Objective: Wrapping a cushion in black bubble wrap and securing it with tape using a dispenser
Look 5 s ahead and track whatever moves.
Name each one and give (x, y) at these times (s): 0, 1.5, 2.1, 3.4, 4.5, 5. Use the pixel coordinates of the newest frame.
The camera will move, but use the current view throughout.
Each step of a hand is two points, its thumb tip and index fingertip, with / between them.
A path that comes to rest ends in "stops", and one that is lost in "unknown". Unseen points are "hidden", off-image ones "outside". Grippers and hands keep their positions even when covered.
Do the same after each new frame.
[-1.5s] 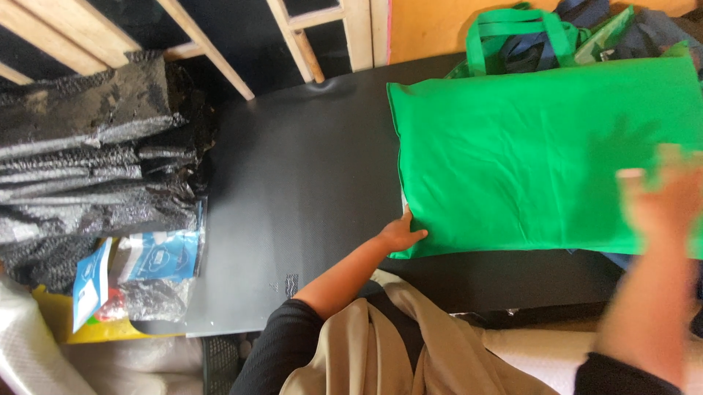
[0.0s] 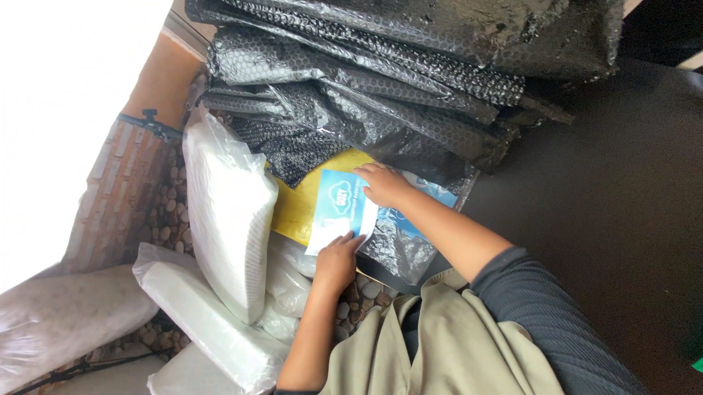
black bubble wrap sheet: hidden (289, 133) (294, 140) (288, 276) (683, 248) (689, 220)
blue and white leaflet: (343, 211) (357, 203) stops
left hand: (351, 252)/(366, 234) (345, 133)/(349, 127) (340, 136)/(341, 132) (339, 357)/(334, 353) (594, 262)/(590, 249) (551, 248)/(562, 229)
right hand: (362, 186)/(354, 172) (356, 84)/(337, 105) (359, 94)/(346, 113) (361, 104)/(369, 119) outside outside

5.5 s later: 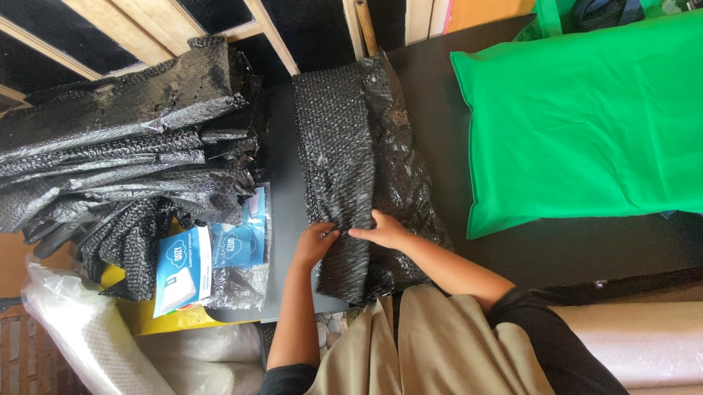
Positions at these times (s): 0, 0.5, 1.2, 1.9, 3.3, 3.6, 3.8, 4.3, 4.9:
cushion in green fabric bag: (604, 121) (604, 121) (604, 121) (694, 93) (638, 132) (636, 128) (639, 125) (566, 107) (406, 173)
black bubble wrap sheet: (362, 181) (391, 178) (357, 177) (387, 169) (378, 166) (373, 165) (373, 165) (373, 165) (536, 115)
left hand: (339, 232)/(334, 225) (353, 246)/(329, 219) (288, 255)/(267, 240) (401, 203)/(399, 200) (462, 187)/(451, 177) (499, 192)/(459, 180) (493, 191)/(469, 178) (367, 186)/(339, 164) (292, 209)/(281, 204)
right hand: (348, 235)/(366, 223) (497, 188)/(519, 163) (431, 213)/(445, 200) (626, 137)/(626, 154) (544, 189)/(550, 188) unknown

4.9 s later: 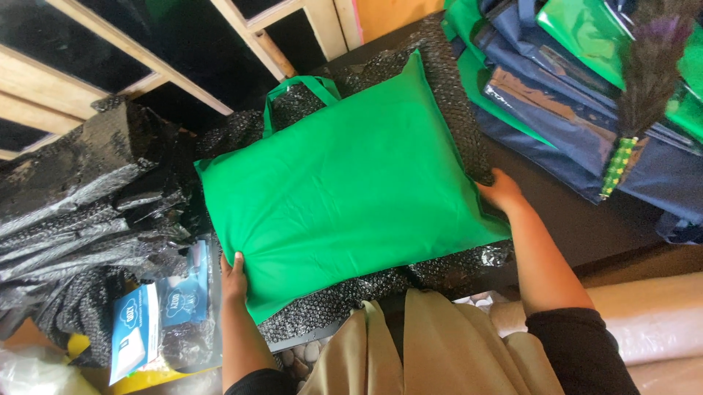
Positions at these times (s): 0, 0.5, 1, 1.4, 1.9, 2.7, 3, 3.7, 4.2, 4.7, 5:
cushion in green fabric bag: (343, 195) (343, 191) (339, 194) (335, 192) (387, 182) (403, 176) stops
black bubble wrap sheet: (453, 121) (478, 128) (531, 143) (531, 143) (531, 143) (506, 182) (458, 211) (496, 211) (495, 227) (483, 202) (492, 176)
left hand: (235, 252)/(225, 247) (231, 252)/(229, 250) (229, 251)/(222, 256) (226, 254)/(223, 250) (287, 241)/(266, 234) (254, 285)/(223, 287) (227, 281)/(223, 271) (312, 278)/(302, 251) (311, 313)/(286, 260) (269, 269)/(268, 247) (254, 191)/(243, 181)

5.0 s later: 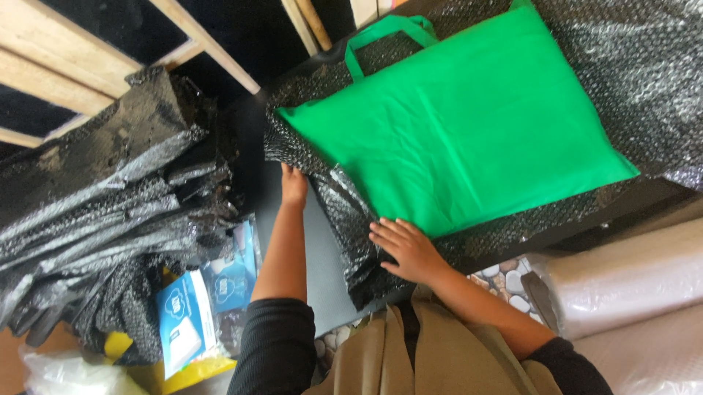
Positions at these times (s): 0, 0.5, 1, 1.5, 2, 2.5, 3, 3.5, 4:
black bubble wrap sheet: (610, 93) (617, 52) (623, 48) (621, 69) (641, 128) (643, 150) (661, 137) (673, 78) (654, 37)
left hand: (298, 165)/(285, 157) (308, 94)/(299, 86) (257, 76)/(260, 79) (362, 191)/(343, 154) (397, 228)/(374, 189) (393, 217)/(374, 185) (391, 227)/(369, 187) (369, 203)/(362, 185) (365, 199)/(346, 179)
right hand: (383, 263)/(370, 235) (385, 259)/(371, 231) (385, 257)/(374, 232) (393, 261)/(374, 232) (435, 269)/(433, 254) (395, 283)/(406, 289) (424, 270)/(422, 261) outside (640, 76)/(658, 43)

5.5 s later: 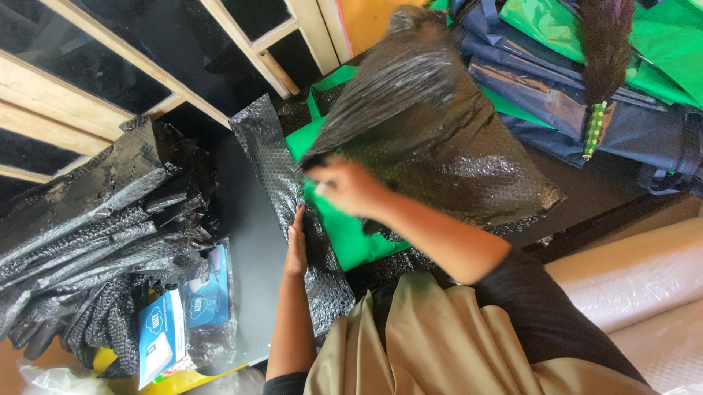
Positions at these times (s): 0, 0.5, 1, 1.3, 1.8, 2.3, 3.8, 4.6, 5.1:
black bubble wrap sheet: (428, 143) (405, 167) (397, 165) (383, 171) (389, 185) (388, 187) (346, 187) (360, 189) (341, 190)
left hand: (294, 227)/(303, 207) (297, 216)/(297, 219) (283, 225)/(285, 224) (288, 225)/(289, 226) (287, 223)/(289, 222) (287, 225)/(263, 220) (268, 247)/(239, 245) (265, 267)/(264, 239) (269, 247)/(263, 228)
right hand: (326, 186)/(315, 175) (313, 283)/(295, 262) (365, 302)/(358, 265) (352, 288)/(348, 281) (329, 293)/(331, 285) (329, 281)/(322, 261) (445, 177)/(470, 158) (278, 238)/(269, 227) (258, 245)/(255, 235)

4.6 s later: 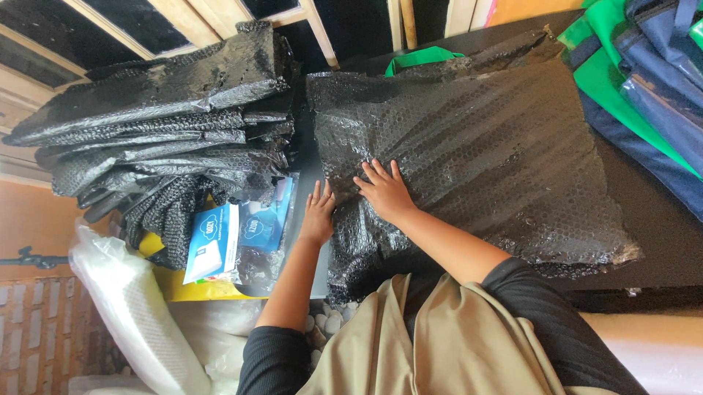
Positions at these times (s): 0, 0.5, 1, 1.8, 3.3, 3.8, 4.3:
black bubble wrap sheet: (461, 170) (444, 165) (442, 162) (438, 169) (445, 178) stops
orange and green tape dispenser: hidden hidden hidden hidden (171, 295) (209, 325) (335, 263)
left hand: (330, 214)/(338, 187) (346, 197)/(344, 176) (328, 193)/(306, 177) (268, 256)/(262, 250) (191, 296)/(177, 301) (187, 341)/(194, 339) (309, 281)/(315, 281)
right hand: (359, 191)/(353, 178) (337, 191)/(336, 181) (331, 233)/(330, 185) (334, 236)/(328, 178) (340, 234)/(326, 187) (333, 231)/(330, 205) (354, 245)/(358, 225)

